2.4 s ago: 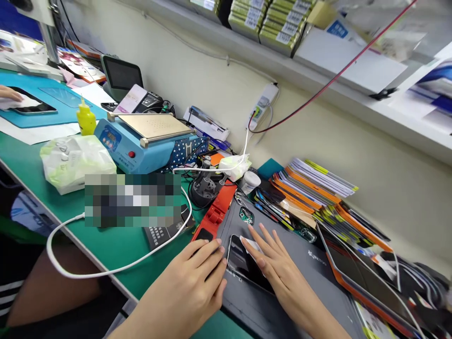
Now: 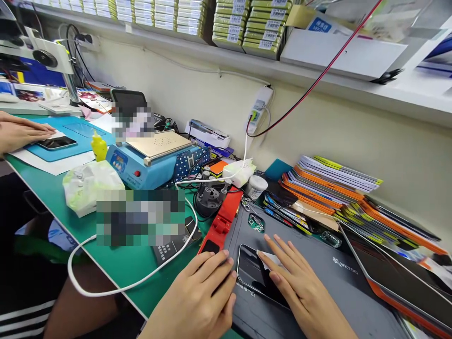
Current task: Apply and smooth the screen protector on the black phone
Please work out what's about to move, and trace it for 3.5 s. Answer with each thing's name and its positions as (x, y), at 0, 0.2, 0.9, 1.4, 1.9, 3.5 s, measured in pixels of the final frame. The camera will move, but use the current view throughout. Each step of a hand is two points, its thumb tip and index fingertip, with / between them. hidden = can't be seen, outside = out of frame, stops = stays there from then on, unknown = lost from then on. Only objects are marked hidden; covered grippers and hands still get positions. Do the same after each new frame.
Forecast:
right hand: (270, 273)/(257, 250) (273, 272)/(259, 251) (265, 273)/(254, 248) (264, 274)/(254, 248) (269, 279)/(257, 254) (271, 283)/(257, 254)

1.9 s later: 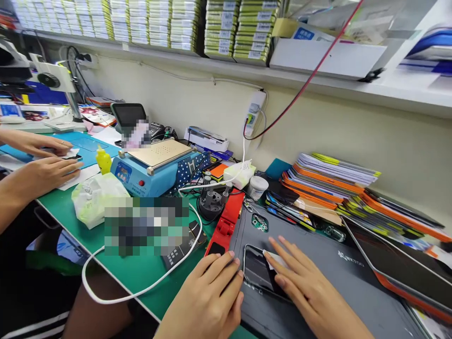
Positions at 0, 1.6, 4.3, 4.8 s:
white cleaning wipe: (275, 260) (278, 265) hidden (294, 275)

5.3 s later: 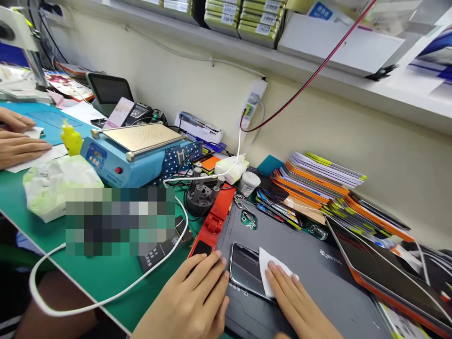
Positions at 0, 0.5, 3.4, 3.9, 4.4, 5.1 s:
white cleaning wipe: (263, 260) (249, 249) hidden hidden (309, 302) (314, 266)
left hand: (229, 288)/(235, 271) (228, 291)/(235, 272) (225, 283)/(227, 265) unknown

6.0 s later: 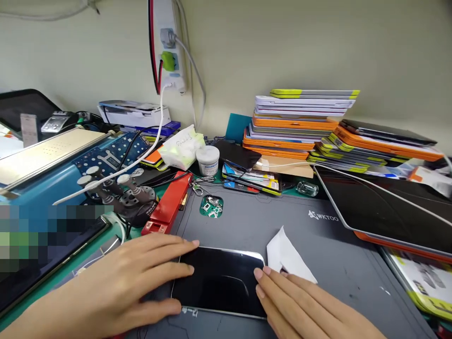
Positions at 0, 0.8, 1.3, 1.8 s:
white cleaning wipe: (287, 256) (287, 256) (294, 268) (294, 273)
left hand: (174, 295)/(193, 272) (162, 287)/(194, 270) (169, 299)/(194, 275) (170, 296)/(192, 276)

